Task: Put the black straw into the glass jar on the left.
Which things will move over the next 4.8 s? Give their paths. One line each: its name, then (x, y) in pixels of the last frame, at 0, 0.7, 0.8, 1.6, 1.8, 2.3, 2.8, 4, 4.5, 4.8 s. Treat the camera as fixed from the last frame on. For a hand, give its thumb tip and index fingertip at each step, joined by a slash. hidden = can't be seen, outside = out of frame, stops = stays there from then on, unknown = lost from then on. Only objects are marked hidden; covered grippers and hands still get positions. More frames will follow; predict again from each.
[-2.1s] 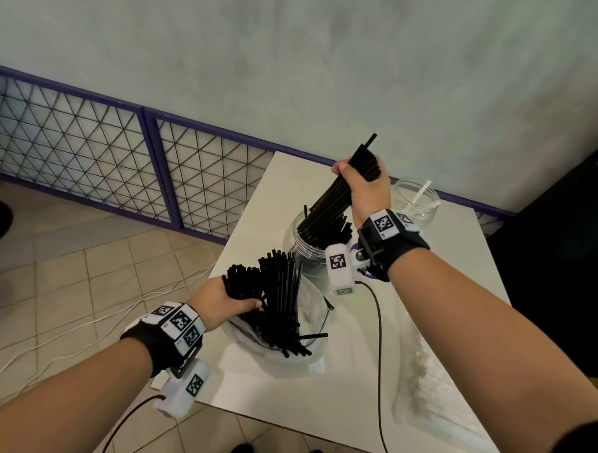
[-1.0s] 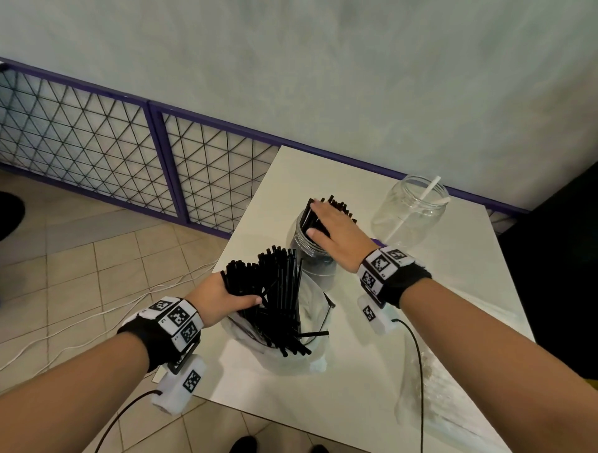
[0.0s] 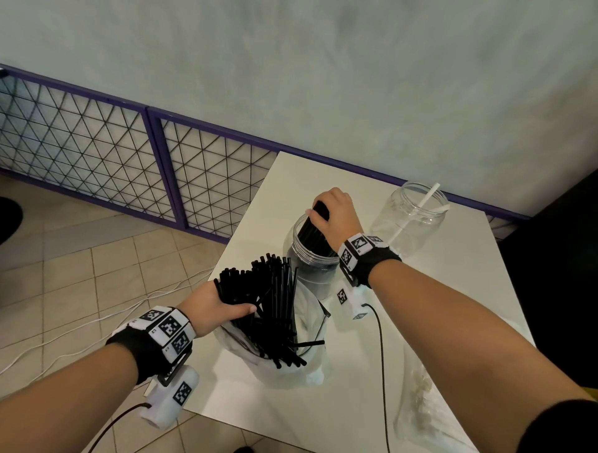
bundle of black straws: hidden hidden hidden (267, 335) (261, 331) (264, 327) (273, 326) (380, 208) (320, 230) hidden
open translucent plastic bag: (278, 346) (277, 344) (277, 346) (254, 356) (255, 354) (255, 354) (256, 355) (277, 351) stops
left hand: (256, 310)/(251, 301) (255, 309)/(251, 298) (254, 308)/(251, 298) (260, 315)/(254, 302) (252, 323)/(257, 307) unknown
right hand: (307, 212)/(313, 209) (327, 202)/(333, 190) (334, 210)/(337, 196) (242, 352)/(261, 319) (235, 342)/(245, 320) (239, 332)/(247, 319) (246, 331)/(253, 325) (397, 174)/(396, 173) (322, 193)/(347, 174) (312, 203)/(312, 188)

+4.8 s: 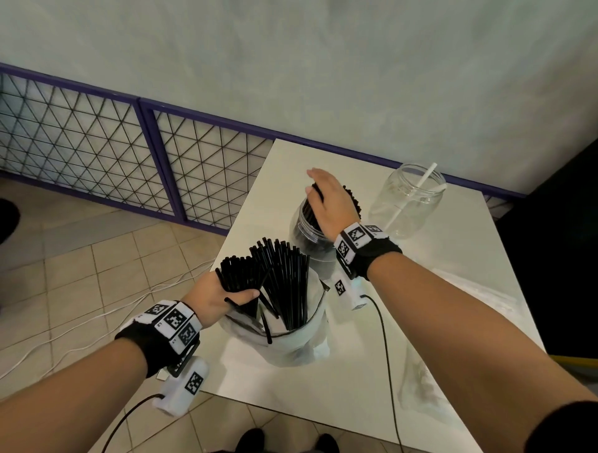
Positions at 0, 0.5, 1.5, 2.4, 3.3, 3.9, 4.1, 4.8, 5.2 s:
bundle of black straws: (286, 282) (286, 282) (286, 282) (284, 284) (306, 297) (361, 240) (378, 183) (350, 170) (342, 186)
open translucent plastic bag: (281, 331) (279, 330) (276, 327) (267, 340) (274, 342) (282, 331) (285, 327) (281, 325) (281, 325)
left hand: (257, 293)/(253, 285) (255, 292)/(251, 285) (251, 289)/(246, 283) (257, 306)/(255, 291) (258, 302)/(253, 293) unknown
right hand: (312, 185)/(311, 171) (321, 209)/(332, 177) (308, 199)/(317, 179) (265, 285)/(292, 238) (287, 313)/(293, 296) (341, 228)/(338, 229) (359, 170)/(361, 167) (327, 168)/(327, 167) (315, 190)/(319, 182)

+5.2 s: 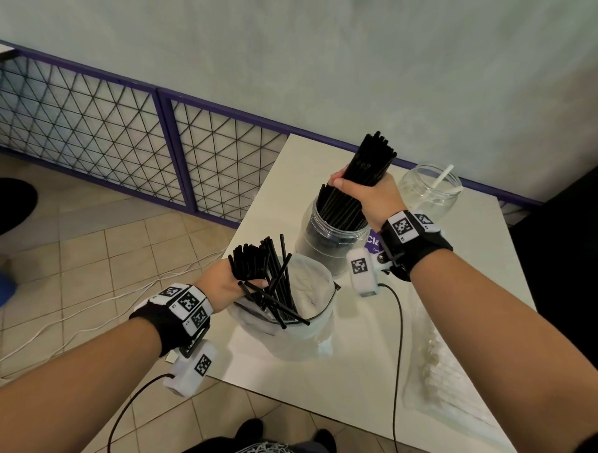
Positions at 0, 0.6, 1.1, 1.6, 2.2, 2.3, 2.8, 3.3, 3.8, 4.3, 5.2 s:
bundle of black straws: (358, 182) (338, 198) hidden hidden hidden hidden hidden hidden hidden hidden hidden
open translucent plastic bag: (290, 316) (291, 315) (290, 313) (287, 313) (288, 313) (287, 312) (288, 311) (287, 314) (280, 330) (275, 332) (266, 339)
right hand: (331, 185)/(335, 177) (347, 172)/(350, 155) (321, 177)/(335, 184) (360, 187)/(357, 172) (322, 208)/(327, 180) (316, 209)/(327, 170) (328, 182)/(338, 176) (320, 260)/(314, 240) (287, 306)/(291, 270) (291, 341)/(304, 274) (249, 339)/(293, 266)

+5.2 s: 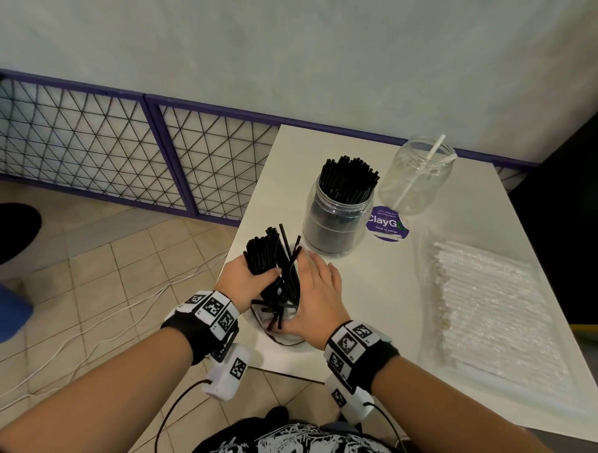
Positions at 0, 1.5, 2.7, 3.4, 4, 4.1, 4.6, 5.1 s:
bundle of black straws: hidden (290, 260) (299, 257) (330, 268) (390, 127) (382, 127) (355, 144) (343, 168)
open translucent plastic bag: (281, 319) (286, 310) (289, 308) (292, 301) (303, 289) stops
left hand: (279, 269)/(269, 267) (279, 262)/(275, 252) (280, 251)/(284, 253) (274, 256)/(276, 260) (276, 245)/(278, 250) (275, 246)/(278, 251) (276, 249)/(280, 254) (275, 250)/(280, 256)
right hand: (265, 320)/(299, 248) (274, 268)/(284, 245) (284, 259)/(290, 247) (307, 284)/(309, 280) (353, 145)/(353, 145) (350, 141)/(352, 141) (329, 161)/(336, 157) (343, 125)/(354, 103)

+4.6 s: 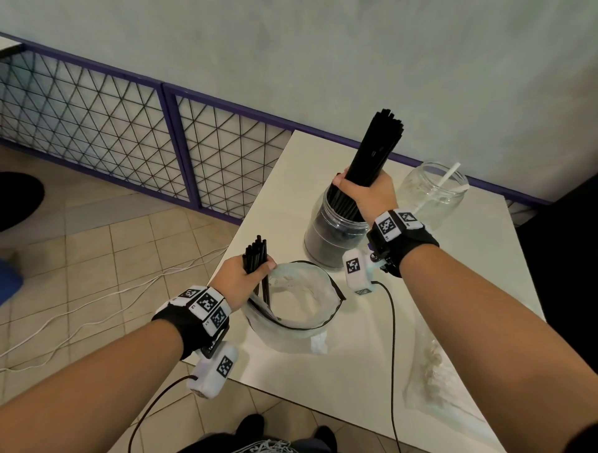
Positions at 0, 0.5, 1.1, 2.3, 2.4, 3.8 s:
bundle of black straws: (367, 163) (352, 186) hidden hidden hidden hidden
small bundle of black straws: (256, 262) (257, 262) (254, 261) (330, 285) (337, 271) (374, 180)
open translucent plastic bag: (293, 308) (295, 310) (292, 310) (290, 302) (293, 294) (317, 279)
left hand: (272, 261)/(275, 267) (271, 262)/(275, 268) (270, 261)/(273, 268) (269, 302)/(274, 268) (276, 298)/(277, 265) (331, 242)/(341, 211)
right hand: (338, 178)/(346, 174) (358, 143)/(371, 121) (322, 208)/(333, 171) (309, 283)/(309, 286) (316, 271)/(314, 274) (347, 195)/(365, 180)

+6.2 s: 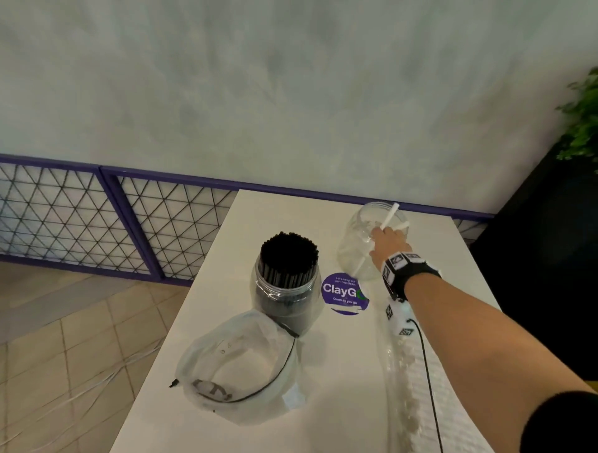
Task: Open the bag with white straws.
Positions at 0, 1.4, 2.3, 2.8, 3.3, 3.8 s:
white wrapped straw: (377, 238) hidden (394, 346) stops
clear bag of white straws: (425, 383) (425, 383) hidden hidden hidden (453, 386)

